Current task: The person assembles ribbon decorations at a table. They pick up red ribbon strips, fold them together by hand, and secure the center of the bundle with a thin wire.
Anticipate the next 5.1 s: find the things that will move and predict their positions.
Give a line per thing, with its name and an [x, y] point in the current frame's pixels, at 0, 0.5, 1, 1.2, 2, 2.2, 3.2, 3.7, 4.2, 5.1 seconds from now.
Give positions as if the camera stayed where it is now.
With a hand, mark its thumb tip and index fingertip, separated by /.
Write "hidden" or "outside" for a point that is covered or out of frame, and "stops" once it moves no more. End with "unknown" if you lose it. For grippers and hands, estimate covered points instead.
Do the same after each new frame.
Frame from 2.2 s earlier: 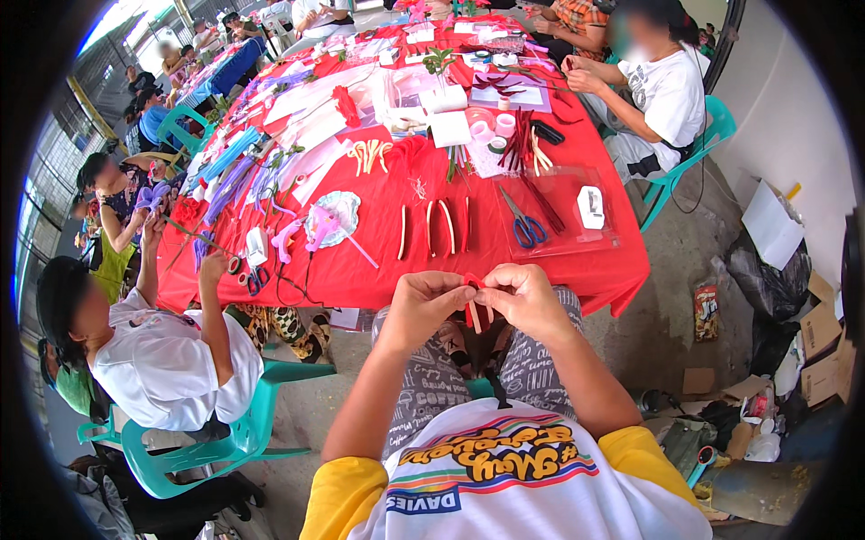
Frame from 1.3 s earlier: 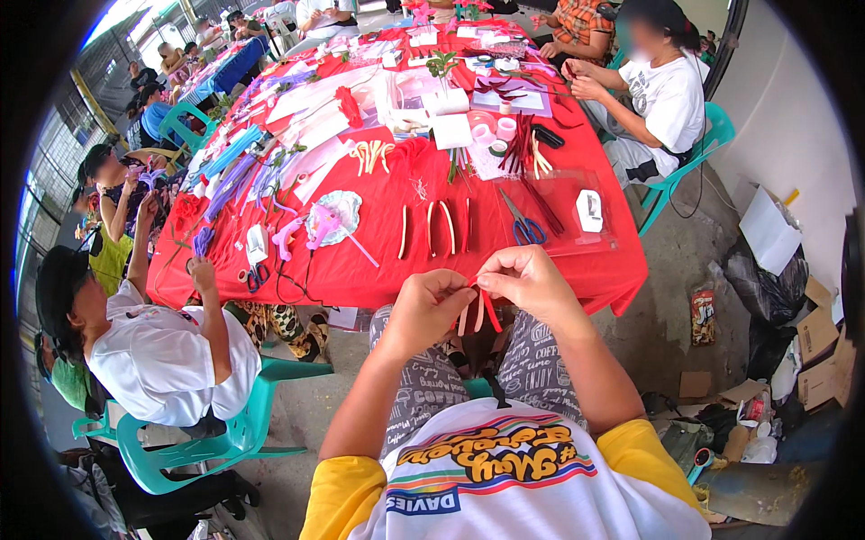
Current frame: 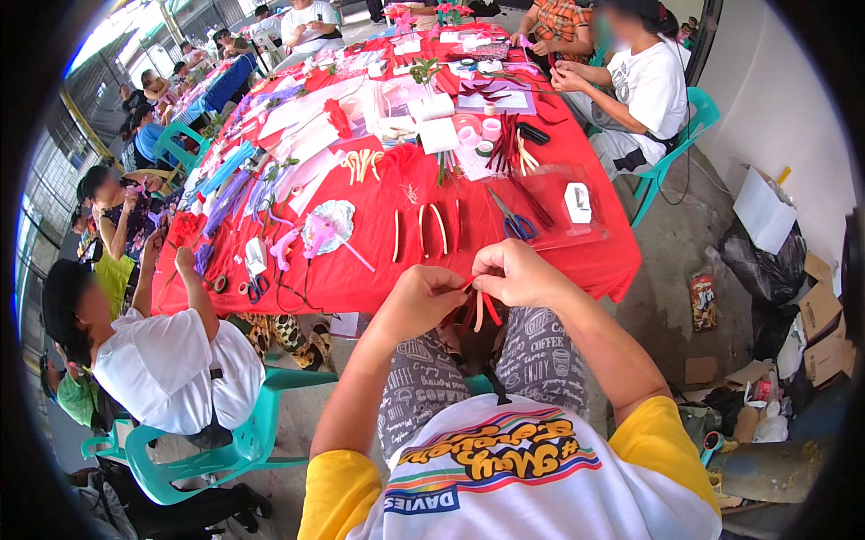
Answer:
red and cream strip bundle: [478, 304] [474, 312] [462, 296] [454, 294] [450, 295] [454, 294] [442, 264] [446, 270] [450, 281] [455, 290]
long dark red fuzzy wire: hidden hidden hidden hidden [538, 172] [551, 193] [459, 288] [446, 297] [442, 300] [436, 306]
left hand: [463, 296]/[465, 294] [467, 296]/[471, 301] [452, 288]/[462, 295] [446, 286]/[455, 290] [436, 285]/[445, 286] [440, 282]/[448, 284] [432, 259]/[438, 260] [443, 260]/[442, 258] [443, 259]/[449, 258] [438, 269]/[451, 265]
right hand: [478, 281]/[480, 279] [475, 293]/[479, 292] [519, 200]/[527, 201] [523, 201]/[528, 201] [552, 188]/[555, 183] [557, 174]/[558, 176] [497, 324]/[491, 314] [479, 333]/[476, 328] [464, 276]/[457, 271] [472, 268]/[439, 239]

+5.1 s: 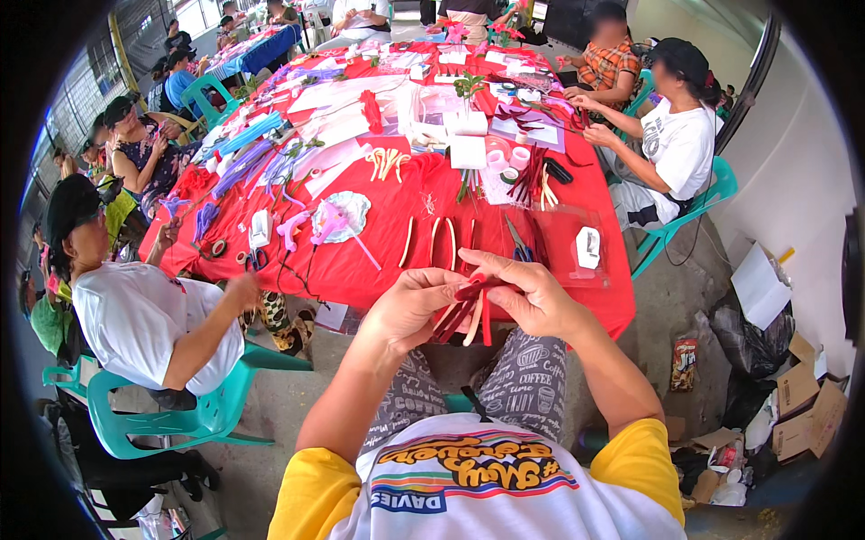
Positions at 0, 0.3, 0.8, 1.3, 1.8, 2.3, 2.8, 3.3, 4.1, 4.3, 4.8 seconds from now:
red and cream strip bundle: [469, 309] [472, 320] [464, 319] [458, 319] [463, 321] [468, 318] [456, 313] [453, 317] [444, 292] [448, 283] [453, 278]
long dark red fuzzy wire: [447, 321] [450, 329] [444, 332] [438, 331] [443, 339] [449, 331] [455, 323] [448, 333] [438, 215] [429, 202] [412, 203]
left hand: [457, 285]/[469, 285] [461, 298]/[470, 302] [464, 307]/[467, 313] [461, 307]/[469, 307] [470, 321]/[476, 324] [477, 323]/[483, 314] [459, 330]/[472, 330] [460, 303]/[470, 305] [445, 277]/[457, 279] [444, 268]/[456, 269] [447, 272]/[455, 265]
right hand: [489, 292]/[467, 258] [499, 300]/[491, 296] [499, 288]/[489, 280] [483, 301]/[482, 297] [489, 296]/[496, 288] [487, 295]/[493, 288] [482, 296]/[489, 291] [473, 291]/[482, 282] [484, 228]/[499, 228] [463, 279]/[471, 279] [463, 273]/[460, 278]

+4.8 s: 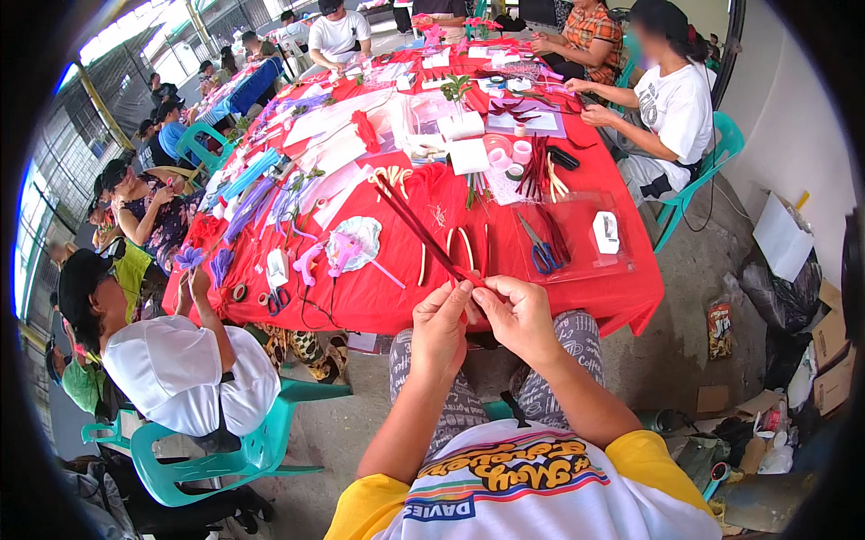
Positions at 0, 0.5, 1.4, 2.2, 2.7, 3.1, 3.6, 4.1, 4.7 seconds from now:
red and cream strip bundle: [470, 296] [478, 299] [478, 300] [476, 300] [480, 302] [479, 299] [475, 296] [486, 292] [498, 302]
long dark red fuzzy wire: [416, 227] [421, 238] [423, 228] [430, 221] [430, 225] [425, 224] [432, 219] [439, 218] [507, 215]
left hand: [464, 290]/[471, 282] [468, 284]/[477, 273] [460, 278]/[471, 273] [467, 282]/[473, 275] [468, 285]/[475, 286] [466, 276]/[475, 272] [465, 277]/[474, 272] [478, 272]/[485, 274] [493, 290]/[496, 310]
right hand: [480, 289]/[478, 294] [489, 296]/[489, 300] [492, 297]/[496, 308] [486, 298]/[484, 298] [497, 293]/[498, 293] [493, 303]/[496, 303] [486, 308]/[495, 317] [491, 300]/[493, 298] [489, 269]/[501, 278]

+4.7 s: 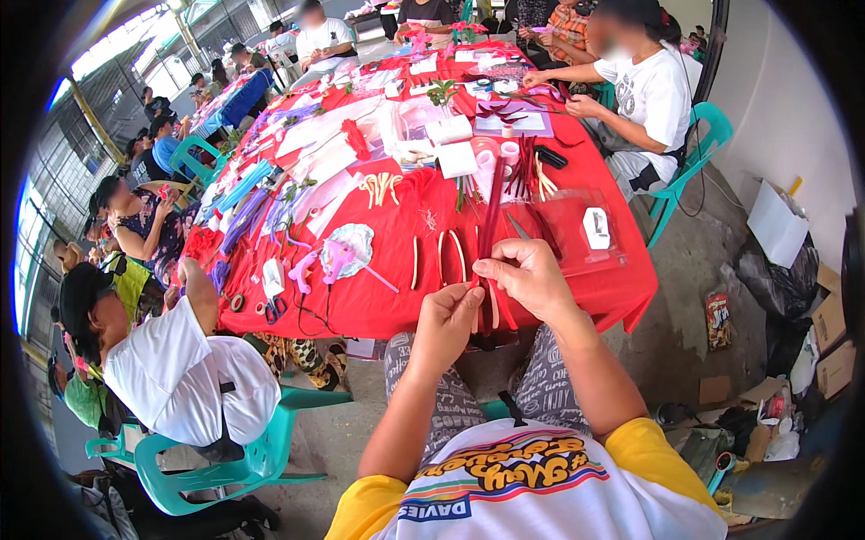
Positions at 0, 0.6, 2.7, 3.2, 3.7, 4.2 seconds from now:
left hand: [481, 288]/[486, 308] [468, 283]/[476, 283] [497, 305]/[508, 312] [496, 292]/[507, 302] [495, 289]/[505, 309] [480, 284]/[484, 279]
right hand: [477, 267]/[489, 276] [484, 264]/[497, 275] [490, 271]/[507, 280] [494, 269]/[493, 273] [490, 264]/[491, 273] [486, 275]/[498, 284]

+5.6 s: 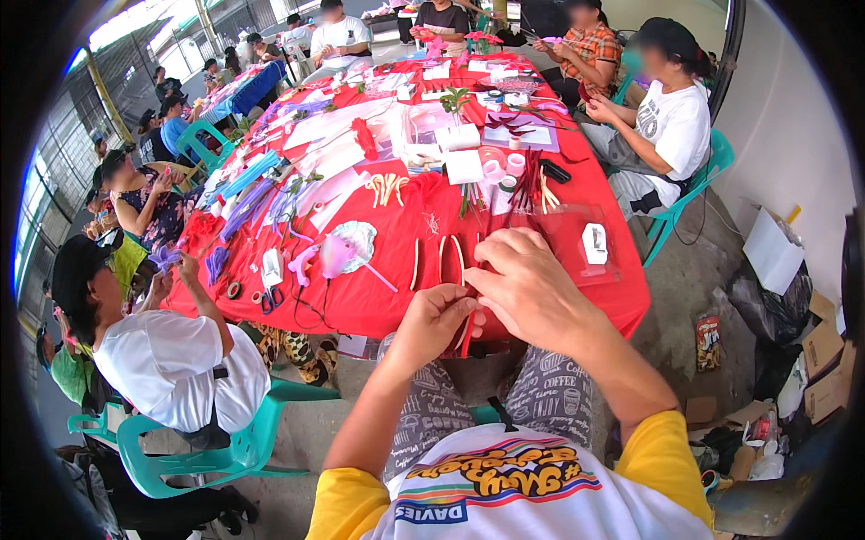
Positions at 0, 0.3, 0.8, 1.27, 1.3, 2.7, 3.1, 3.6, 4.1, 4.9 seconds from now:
red and cream strip bundle: [466, 328] [452, 345] [450, 337] [446, 338] [446, 339] [450, 370] [445, 386] [449, 369] [449, 353] [458, 357]
long dark red fuzzy wire: [487, 223] [481, 232] [472, 246] [478, 240] [469, 247] [518, 315] [529, 353] [522, 334] [519, 261] [528, 270]
left hand: [473, 298]/[480, 305] [467, 316]/[474, 323] [458, 308]/[467, 313] [455, 309]/[466, 314] [454, 309]/[466, 314] [468, 341]/[480, 353] [468, 365]/[478, 379] [470, 355]/[478, 361] [465, 325]/[476, 333] [475, 331]/[485, 334]
right hand: [484, 293]/[492, 290] [483, 305]/[491, 305] [485, 286]/[482, 268] [487, 291]/[482, 278] [487, 291]/[481, 277] [479, 339]/[477, 335] [486, 365]/[488, 360] [481, 347]/[481, 344] [482, 318]/[480, 308] [490, 324]/[488, 312]

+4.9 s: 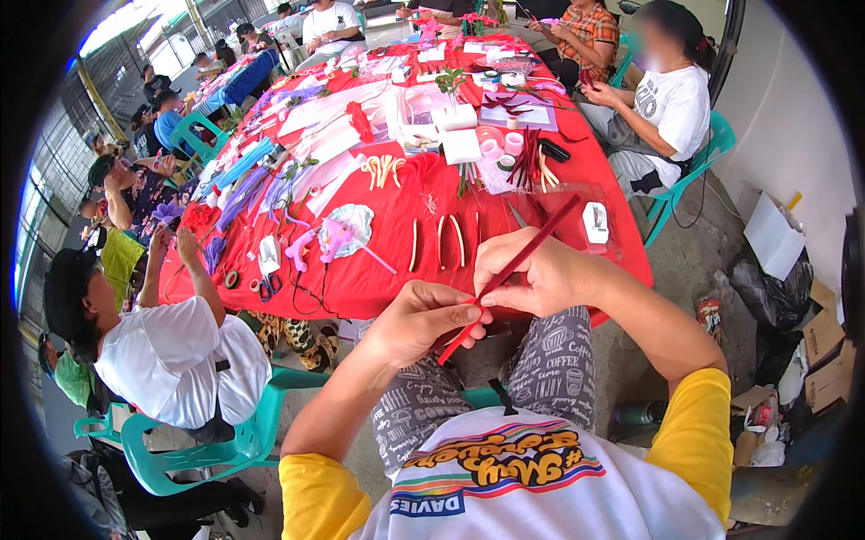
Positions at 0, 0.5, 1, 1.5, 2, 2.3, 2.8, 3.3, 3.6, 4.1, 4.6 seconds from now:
red and cream strip bundle: [458, 337] [468, 300] [459, 271] [445, 314] [452, 323] [468, 291] [463, 301] [458, 310] [472, 285] hidden hidden
long dark red fuzzy wire: [528, 247] [525, 235] [497, 277] [471, 249] [508, 227] [514, 211] [534, 308] [490, 217] [486, 204] [451, 215] [433, 206]
left hand: [476, 311]/[486, 314] [475, 300]/[478, 301] [457, 284]/[462, 275] [460, 283]/[471, 288] [469, 295]/[481, 297] [475, 296]/[480, 299] [473, 294]/[473, 288] [479, 284]/[489, 288] [482, 290]/[488, 294] [484, 291]/[482, 288] [480, 267]/[486, 271]
right hand: [490, 303]/[489, 291] [489, 289]/[487, 283] [477, 264]/[481, 270] [498, 271]/[504, 256] [483, 286]/[497, 278] [484, 281]/[501, 282] [487, 268]/[495, 282] [489, 279]/[499, 271] [494, 279]/[502, 272] [495, 279]/[502, 273] [497, 260]/[498, 256]

